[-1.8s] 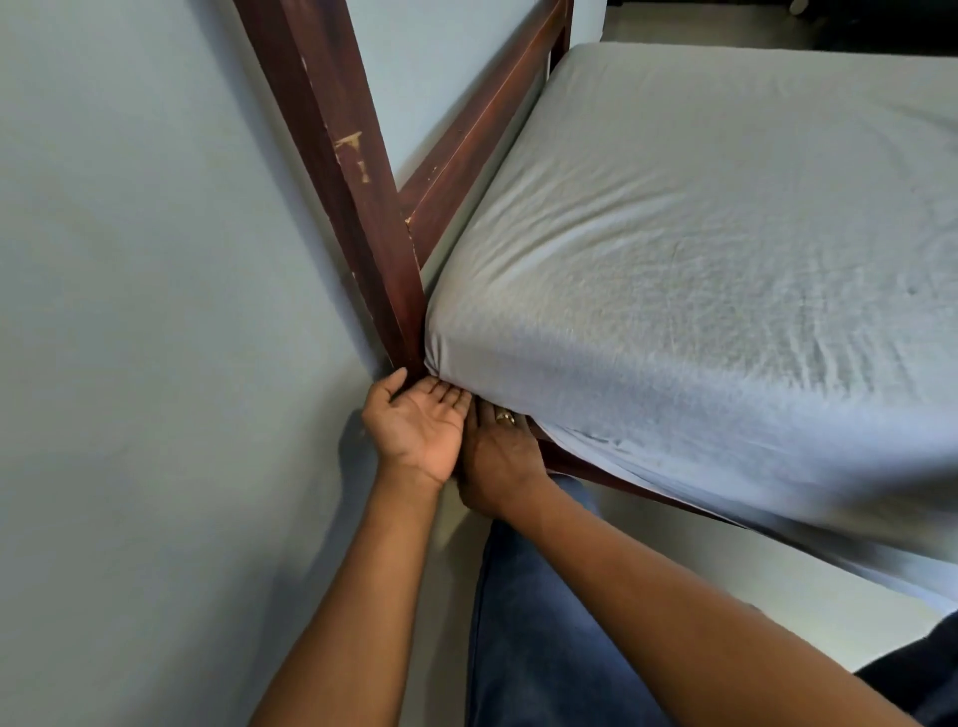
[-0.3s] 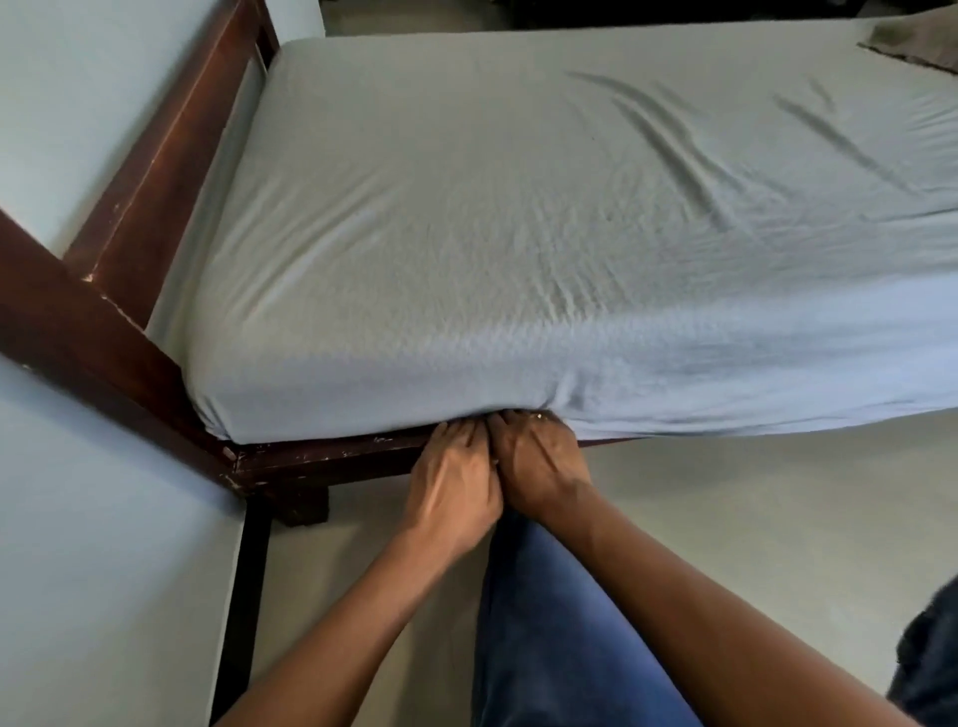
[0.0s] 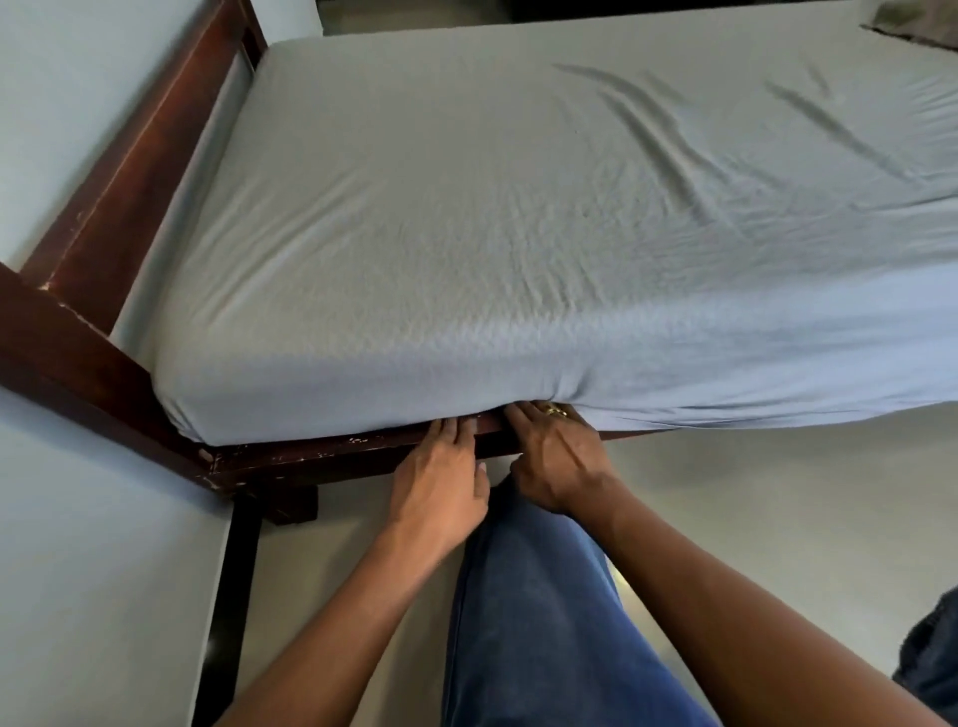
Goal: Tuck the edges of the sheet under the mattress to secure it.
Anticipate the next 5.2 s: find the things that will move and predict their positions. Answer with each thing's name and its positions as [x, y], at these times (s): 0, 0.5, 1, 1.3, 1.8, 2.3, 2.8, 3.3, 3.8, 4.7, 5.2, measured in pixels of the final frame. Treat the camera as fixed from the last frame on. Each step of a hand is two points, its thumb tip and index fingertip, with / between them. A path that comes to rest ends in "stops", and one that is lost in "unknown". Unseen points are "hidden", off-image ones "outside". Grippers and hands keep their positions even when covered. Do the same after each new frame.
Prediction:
light grey bed sheet: [666, 195] [697, 202] [702, 211] [712, 210] [716, 209] [719, 211] [725, 222] [735, 219] [723, 236] [793, 213] [847, 204]
left hand: [483, 460]/[470, 409] [550, 455]/[527, 407] [612, 455]/[594, 401] [639, 461]/[625, 393] [682, 444]/[685, 388] [728, 439]/[730, 377] [787, 424]/[790, 363] [803, 424]/[808, 359] [847, 431]/[853, 368] [837, 434]/[858, 416] [891, 403]/[877, 385]
right hand: [523, 467]/[509, 413] [589, 454]/[580, 420] [622, 440]/[614, 406] [695, 463]/[668, 405] [719, 432]/[691, 399] [776, 432]/[747, 389] [795, 413]/[772, 385] [842, 407]/[806, 376] [882, 395]/[844, 372] [897, 381]/[867, 388] [880, 426]/[846, 364]

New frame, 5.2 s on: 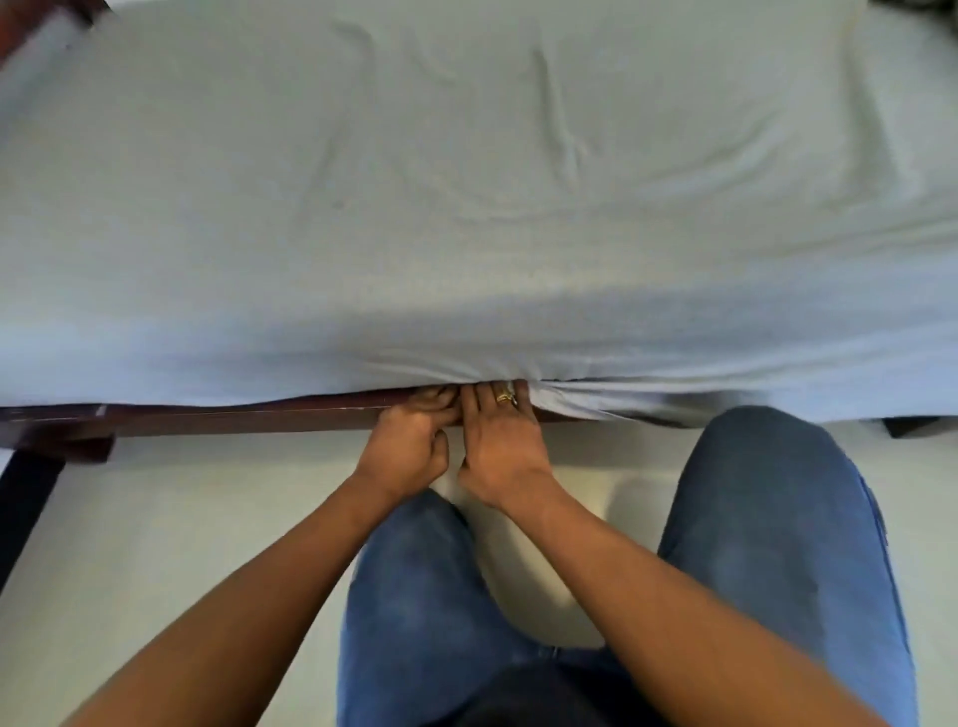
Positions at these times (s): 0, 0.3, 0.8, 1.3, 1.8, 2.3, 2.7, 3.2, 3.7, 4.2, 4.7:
light grey bed sheet: [449, 210] [461, 194] [464, 181] [472, 187] [469, 186] [476, 187] [479, 193] [484, 186] [503, 188] [507, 186] [519, 185]
left hand: [439, 436]/[474, 412] [435, 429]/[469, 408] [470, 432]/[484, 381] [546, 435]/[553, 369] [584, 433]/[593, 363] [622, 437]/[635, 364] [652, 438]/[668, 372] [707, 450]/[723, 387] [739, 437]/[750, 377] [771, 444]/[776, 371] [794, 446]/[789, 371]
right hand: [470, 456]/[473, 385] [497, 457]/[481, 406] [535, 445]/[524, 389] [574, 442]/[569, 381] [619, 445]/[607, 378] [647, 441]/[640, 378] [679, 423]/[675, 378] [724, 412]/[733, 384] [774, 414]/[762, 386] [785, 400]/[791, 357] [843, 423]/[844, 360]

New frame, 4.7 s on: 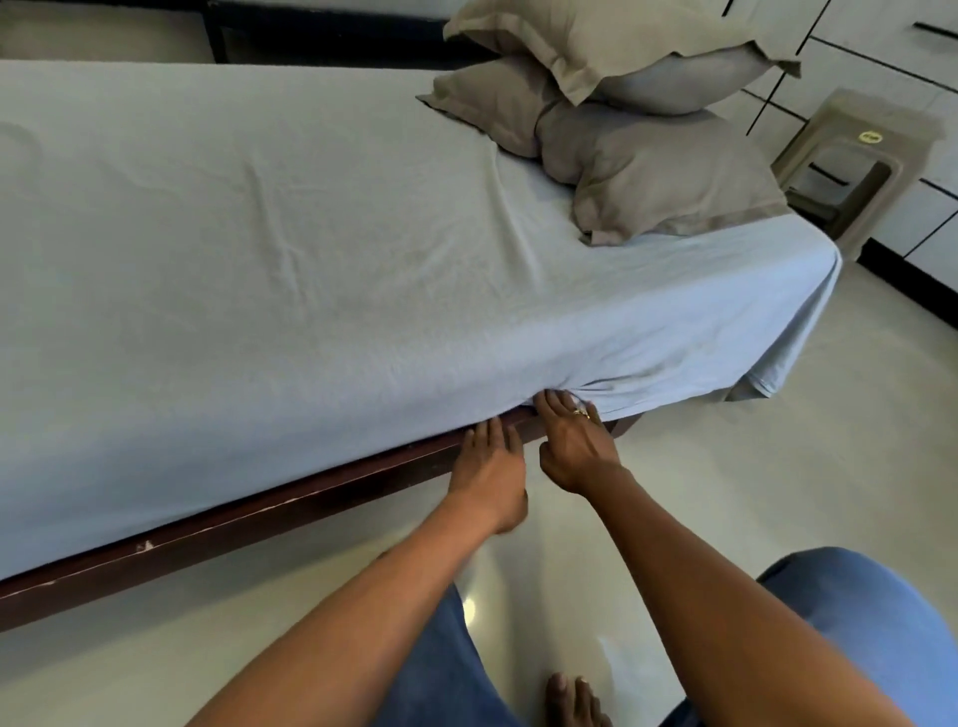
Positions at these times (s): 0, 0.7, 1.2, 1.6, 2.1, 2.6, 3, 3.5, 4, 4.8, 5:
light grey bed sheet: [254, 285] [275, 285] [356, 289] [356, 289] [356, 289] [356, 289] [321, 286] [259, 306] [239, 296] [339, 283] [325, 283]
left hand: [520, 473]/[505, 414] [558, 464]/[554, 409] [605, 385]/[596, 384] [586, 271]/[564, 244] [589, 285]/[569, 252] [589, 297]/[563, 282] [614, 425]/[617, 404] [616, 433]/[599, 384] [503, 448]/[484, 431] [670, 396]/[647, 378] [658, 416]/[642, 366]
right hand: [549, 445]/[540, 397] [561, 415]/[569, 381] [627, 306]/[619, 303] [597, 253]/[585, 246] [594, 249]/[587, 250] [602, 263]/[593, 253] [679, 385]/[659, 383] [621, 408]/[605, 381] [595, 422]/[579, 412] [686, 412]/[657, 377] [666, 401]/[642, 366]

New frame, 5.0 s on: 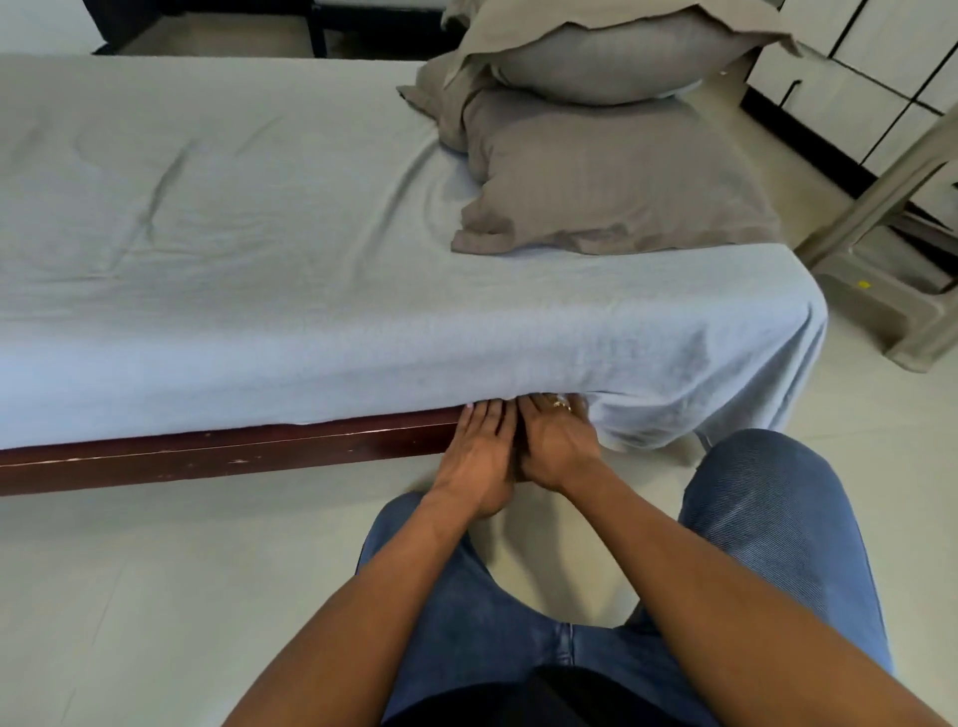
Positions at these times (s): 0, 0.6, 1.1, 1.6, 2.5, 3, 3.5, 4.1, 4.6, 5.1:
light grey bed sheet: [225, 262] [223, 262] [242, 259] [298, 273] [322, 267] [376, 267] [373, 272] [401, 283] [398, 281] [494, 278]
left hand: [501, 466]/[506, 403] [526, 445]/[528, 408] [591, 448]/[580, 389] [603, 458]/[603, 394] [631, 440]/[641, 390] [676, 432]/[686, 379] [687, 430]/[700, 380] [720, 431]/[729, 381] [737, 444]/[756, 418] [755, 234]/[744, 225]
right hand: [524, 450]/[518, 403] [570, 434]/[568, 392] [600, 446]/[595, 392] [634, 455]/[619, 403] [666, 431]/[665, 378] [711, 461]/[706, 395] [715, 423]/[700, 388] [740, 428]/[729, 385] [747, 416]/[743, 363] [816, 232]/[789, 224]

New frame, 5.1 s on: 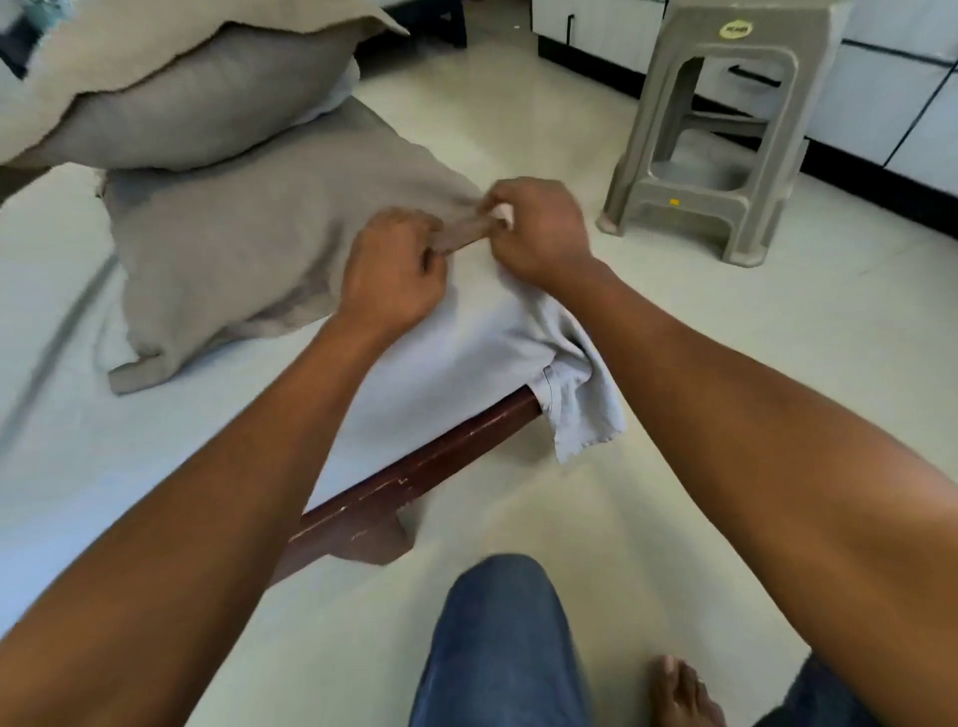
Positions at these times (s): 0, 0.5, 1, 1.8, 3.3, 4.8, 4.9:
light grey bed sheet: [75, 435] [75, 435] [75, 435] [75, 435] [40, 420] [77, 394] [71, 399]
left hand: [429, 251]/[431, 237] [418, 242]/[396, 187] [425, 273]/[401, 210] [490, 299]/[434, 290] [601, 402]/[555, 367] [604, 329]/[576, 325] [609, 344]/[587, 337]
right hand: [495, 222]/[479, 217] [409, 225]/[394, 170] [409, 231]/[404, 187] [471, 264]/[446, 230] [570, 391]/[538, 375] [607, 285]/[597, 291] [612, 299]/[601, 306]

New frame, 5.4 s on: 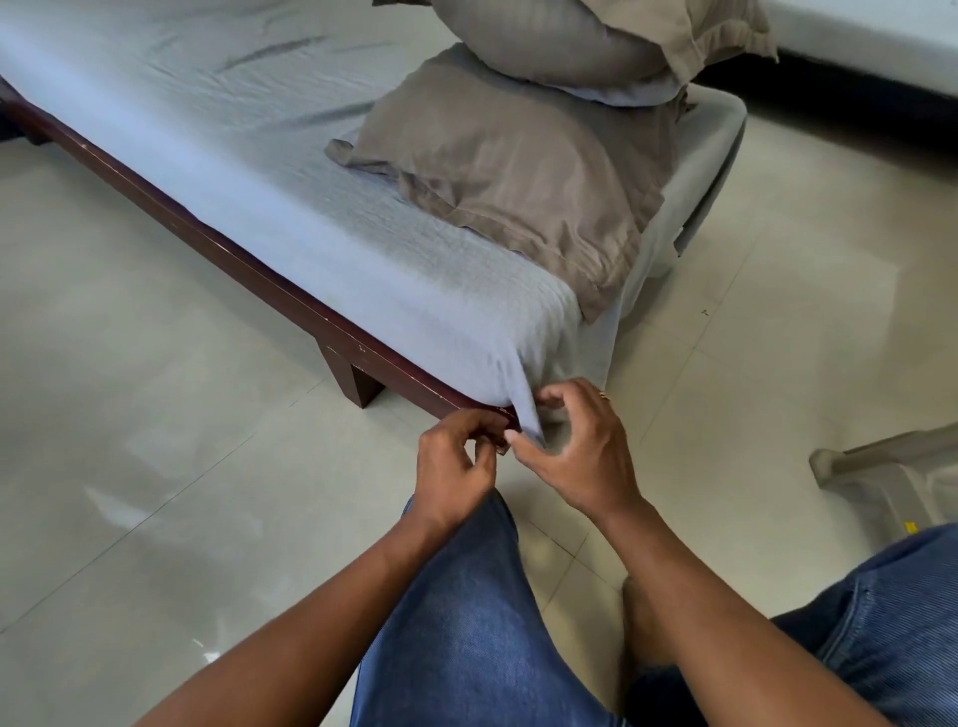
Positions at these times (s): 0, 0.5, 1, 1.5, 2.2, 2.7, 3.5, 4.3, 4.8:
light grey bed sheet: [269, 120] [274, 112] [296, 118] [289, 117] [291, 133] [279, 136] [283, 132] [302, 127] [336, 122]
left hand: [482, 447]/[510, 427] [502, 461]/[535, 418] [536, 422]/[556, 416] [504, 414]/[507, 422] [457, 407]/[464, 398] [474, 441]/[484, 399] [450, 435]/[474, 410] [474, 453]/[479, 398] [507, 464]/[530, 429]
right hand: [520, 434]/[544, 407] [555, 421]/[548, 415] [573, 441]/[570, 440] [512, 450]/[514, 455] [469, 464]/[472, 406] [505, 462]/[491, 408] [521, 455]/[515, 399] [495, 453]/[496, 393] [536, 438]/[533, 380]

